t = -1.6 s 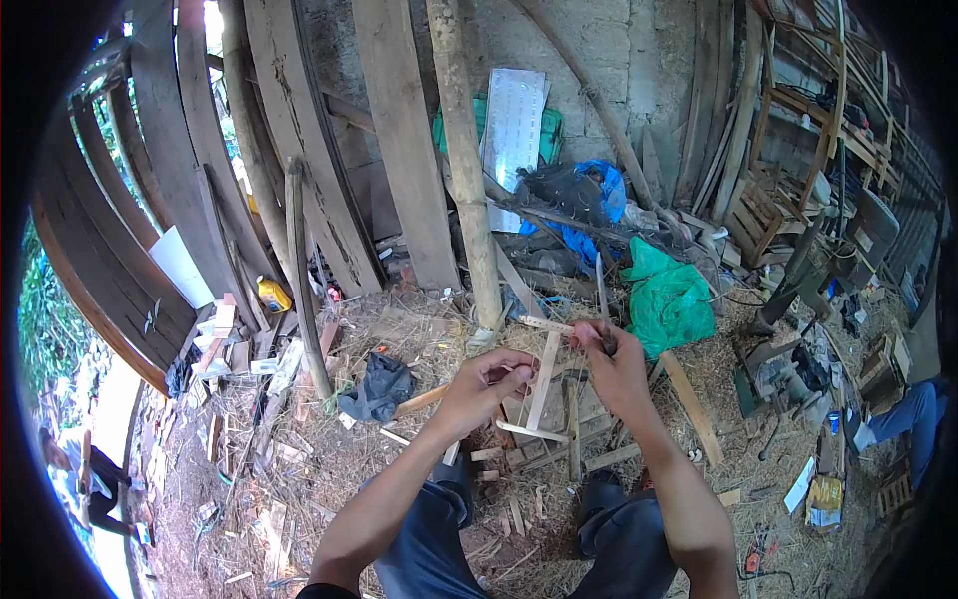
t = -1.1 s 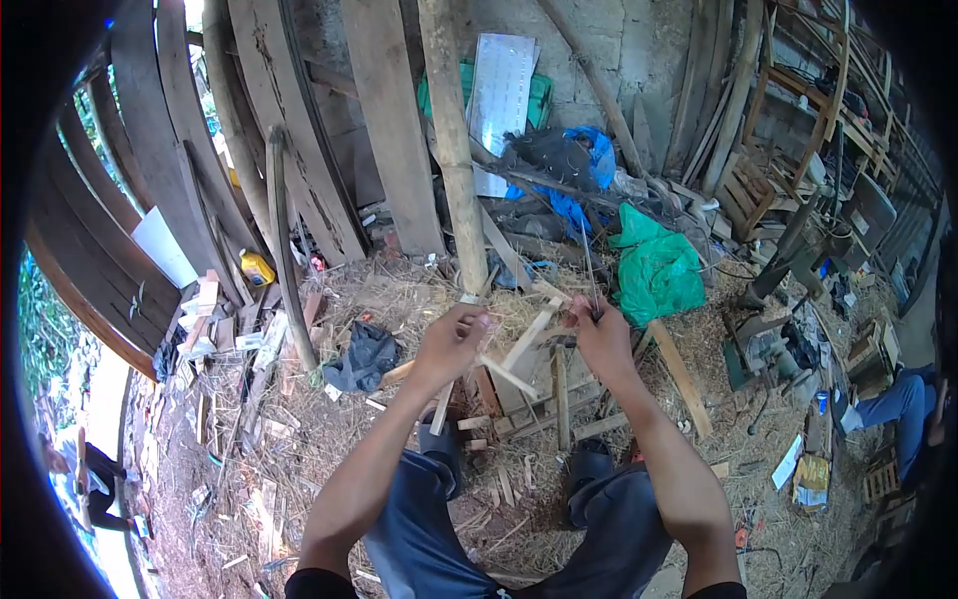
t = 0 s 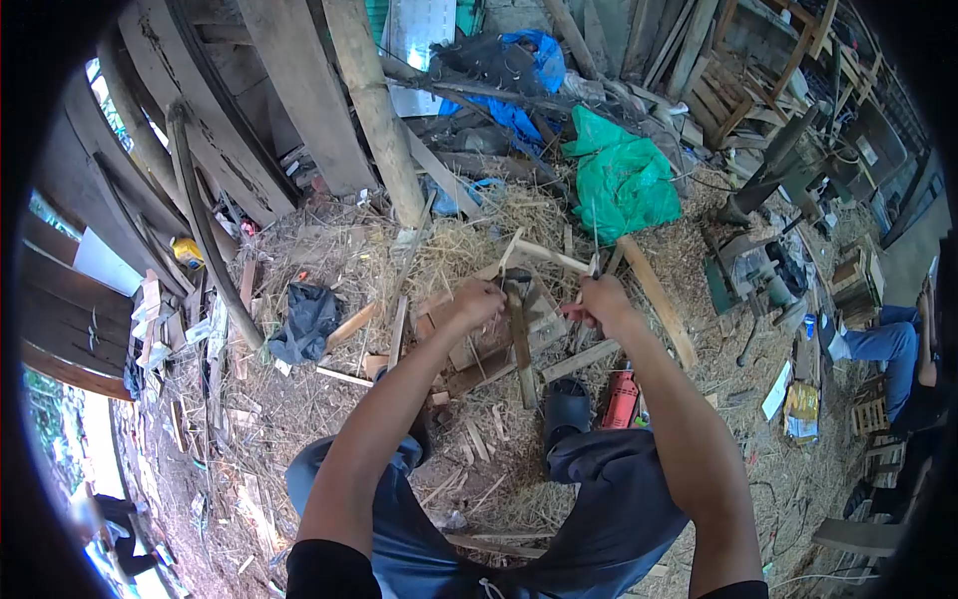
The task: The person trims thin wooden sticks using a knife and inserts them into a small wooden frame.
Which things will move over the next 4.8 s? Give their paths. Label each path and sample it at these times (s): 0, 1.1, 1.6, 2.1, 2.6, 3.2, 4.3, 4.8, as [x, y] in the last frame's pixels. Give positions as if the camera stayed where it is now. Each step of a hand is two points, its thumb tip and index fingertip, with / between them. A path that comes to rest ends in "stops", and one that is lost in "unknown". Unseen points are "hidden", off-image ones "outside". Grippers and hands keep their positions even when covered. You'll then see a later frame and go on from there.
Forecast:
knife with dark handle: [596, 252] [507, 276] [546, 176] [617, 175] [631, 176] [633, 163] [431, 325] [475, 293]
small H-shaped wooden frame: [549, 256] [488, 318] stops
thin wooden stick: hidden [433, 302] [440, 322] [471, 255] [481, 263] [474, 275] [472, 267] [451, 274]
left hand: [499, 298]/[500, 305] [419, 260]/[420, 245] [436, 297]/[453, 277] [422, 315]/[428, 290] [434, 331]/[445, 306] [432, 326]/[447, 301] [438, 352]/[463, 330] [434, 345]/[458, 334]
right hand: [580, 276]/[575, 299] [515, 312]/[533, 323] [469, 241]/[467, 235] [540, 190]/[523, 203] [552, 190]/[542, 213] [566, 173]/[528, 197] [475, 311]/[483, 306] [518, 276]/[528, 286]

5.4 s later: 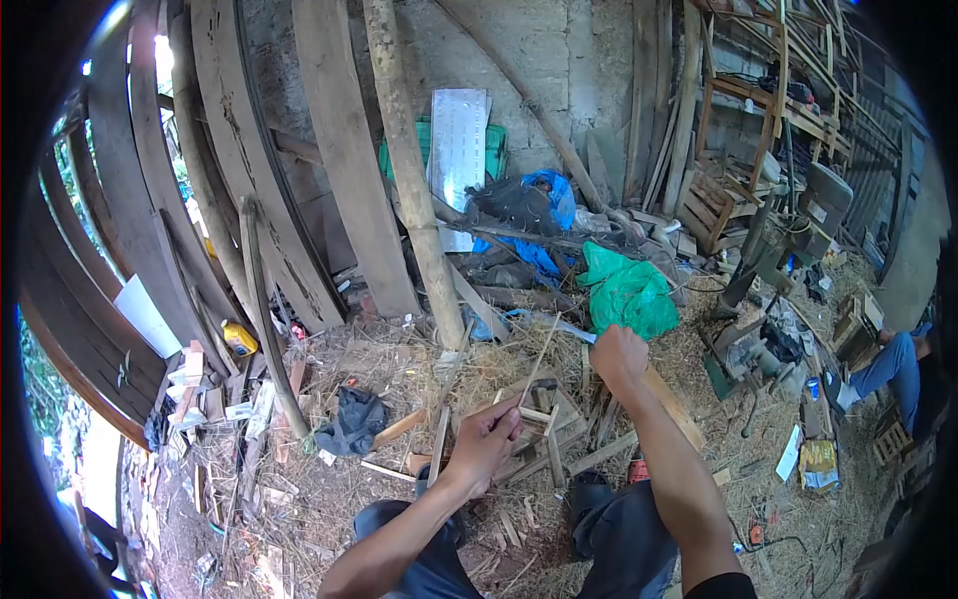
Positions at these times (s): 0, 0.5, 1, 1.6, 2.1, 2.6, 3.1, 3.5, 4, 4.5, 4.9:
knife with dark handle: [584, 335] [534, 352] [521, 383] [568, 310] [513, 361] [507, 362] [598, 326] [561, 332] [552, 337] [501, 384] [516, 370]
thin wooden stick: [527, 389] [465, 340] [473, 377] [451, 355] [499, 368] [497, 373] [507, 382] [506, 351] [497, 332] [521, 339] [523, 343]
left hand: [517, 416]/[524, 400] [478, 378]/[485, 373] [481, 387]/[477, 380] [458, 379]/[459, 374] [492, 388]/[497, 383] [492, 390]/[495, 384] [488, 415]/[494, 403] [490, 396]/[497, 370] [484, 393]/[496, 361] [499, 400]/[511, 376] [503, 396]/[514, 378]
right hand: [604, 341]/[609, 346] [517, 379]/[522, 390] [526, 392]/[523, 383] [577, 338]/[576, 327] [540, 362]/[547, 365] [536, 362]/[540, 365] [606, 340]/[608, 345] [566, 340]/[570, 339] [543, 347]/[549, 354] [532, 380]/[532, 371] [544, 356]/[554, 365]

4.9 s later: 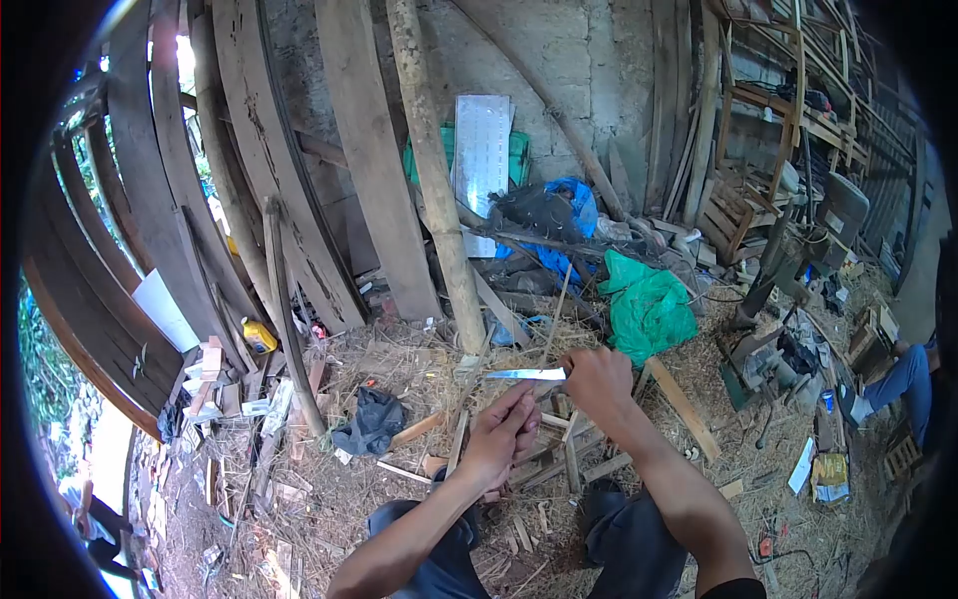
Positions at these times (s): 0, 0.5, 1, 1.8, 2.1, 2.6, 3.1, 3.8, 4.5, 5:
knife with dark handle: [539, 374] [628, 326] [523, 387] [630, 329] [536, 386] [581, 343] [527, 392] [570, 345] [525, 389] [545, 387]
thin wooden stick: [548, 347] [539, 362] [543, 355] [552, 364] [550, 356] [555, 371] [541, 379] [545, 394] [538, 381] [548, 379]
left hand: [527, 399]/[538, 381] [520, 410]/[528, 383] [524, 405]/[535, 383] [528, 424]/[539, 396] [528, 412]/[537, 386] [533, 416]/[545, 392] [531, 414]/[548, 409] [535, 416]/[540, 421] [521, 417]/[525, 414] [529, 419]/[534, 418]
right hand: [567, 361]/[577, 370] [627, 337]/[634, 345] [551, 376]/[555, 378] [639, 340]/[645, 350] [558, 382]/[560, 379] [602, 353]/[607, 350] [552, 395]/[560, 397] [589, 360]/[604, 367] [548, 397]/[554, 396] [563, 387]/[564, 384]

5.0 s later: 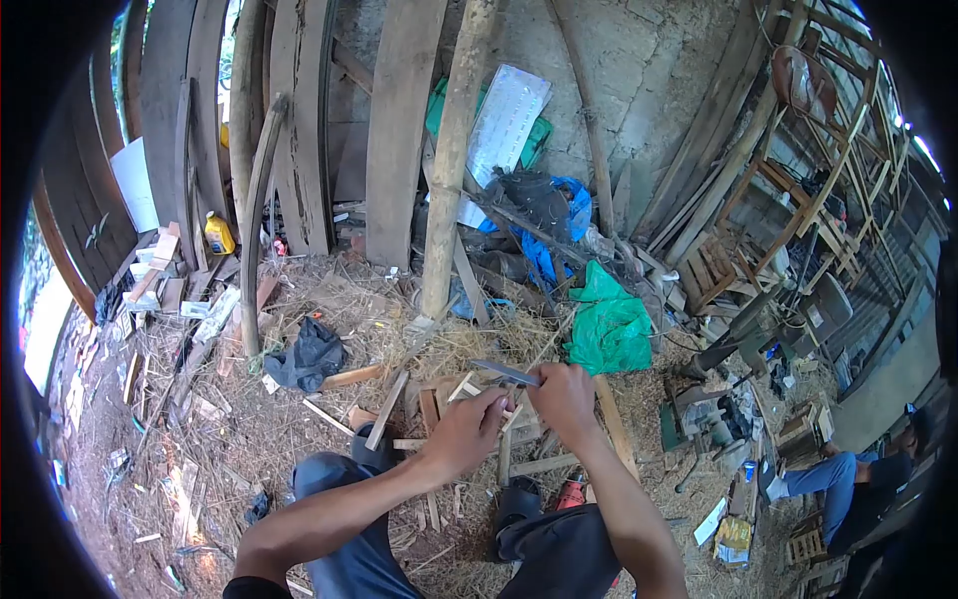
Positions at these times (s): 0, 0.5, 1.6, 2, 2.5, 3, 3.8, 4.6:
knife with dark handle: [515, 374] [538, 378] [548, 337] [560, 348] [557, 350] [560, 348] [568, 342] [516, 361]
right hand: [534, 380]/[535, 377] [547, 374]/[549, 375] [571, 359]/[575, 366] [566, 360]/[571, 367] [560, 360]/[569, 367] [563, 364]/[569, 369] [580, 365]/[592, 370] [533, 372]/[536, 373]

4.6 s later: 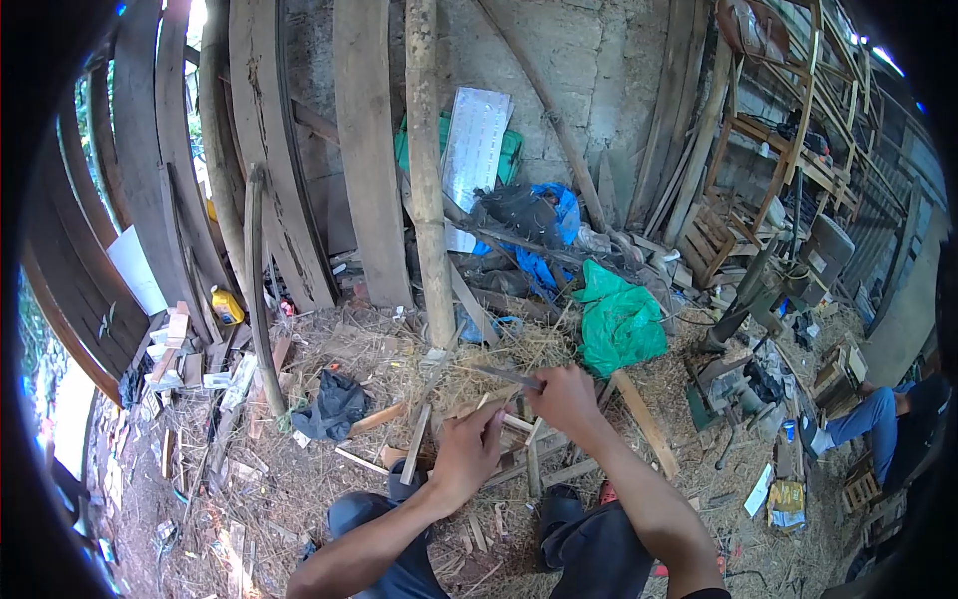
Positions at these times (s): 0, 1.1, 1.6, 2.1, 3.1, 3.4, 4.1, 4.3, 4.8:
knife with dark handle: [515, 377] [554, 357] [609, 345] [560, 352] [565, 327] [520, 376] [504, 389] [521, 373] [526, 388]
thin wooden stick: [512, 395] [521, 398] [494, 401] [504, 396] [492, 429] [493, 425] [503, 416] [511, 411] [501, 407]
left hand: [502, 415]/[507, 406] [505, 426]/[510, 416] [476, 423]/[481, 419] [504, 417]/[503, 409] [504, 413]/[514, 405] [501, 409]/[512, 397] [509, 416]/[516, 396] [513, 414]/[519, 395] [497, 410]/[509, 395]
right hand: [533, 384]/[537, 384] [575, 365]/[585, 367] [606, 355]/[613, 363] [537, 369]/[537, 370] [531, 359]/[524, 369] [537, 385]/[543, 386] [531, 387]/[533, 388] [548, 369]/[551, 371] [540, 384]/[543, 384]

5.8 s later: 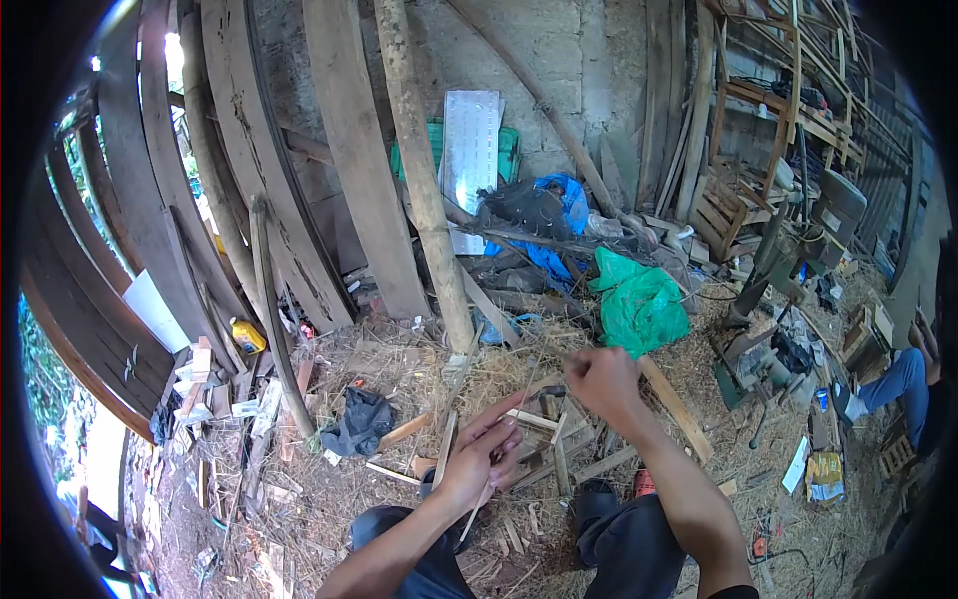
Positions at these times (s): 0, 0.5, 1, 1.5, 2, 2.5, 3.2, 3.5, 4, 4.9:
knife with dark handle: [563, 364] [531, 369] [555, 354] [519, 395] [535, 387] [598, 329] [587, 339] [550, 348] [473, 406] [549, 373]
thin wooden stick: [513, 412] [513, 410] [519, 418] [508, 422] [512, 416] [519, 419] [540, 406] [518, 410] [455, 419] [485, 412]
left hand: [508, 420]/[523, 397] [506, 416]/[520, 393] [512, 425]/[525, 402] [505, 421]/[519, 398] [508, 421]/[518, 395] [516, 427]/[530, 404] [535, 417]/[534, 410] [520, 414]/[521, 410] [465, 418]/[475, 399] [487, 419]/[498, 405]
right hand: [572, 367]/[580, 367] [560, 372]/[564, 373] [575, 364]/[582, 367] [548, 395]/[554, 393] [556, 388]/[559, 387] [619, 351]/[626, 356] [558, 365]/[564, 382] [525, 375]/[538, 389] [490, 410]/[487, 397] [545, 382]/[546, 378]

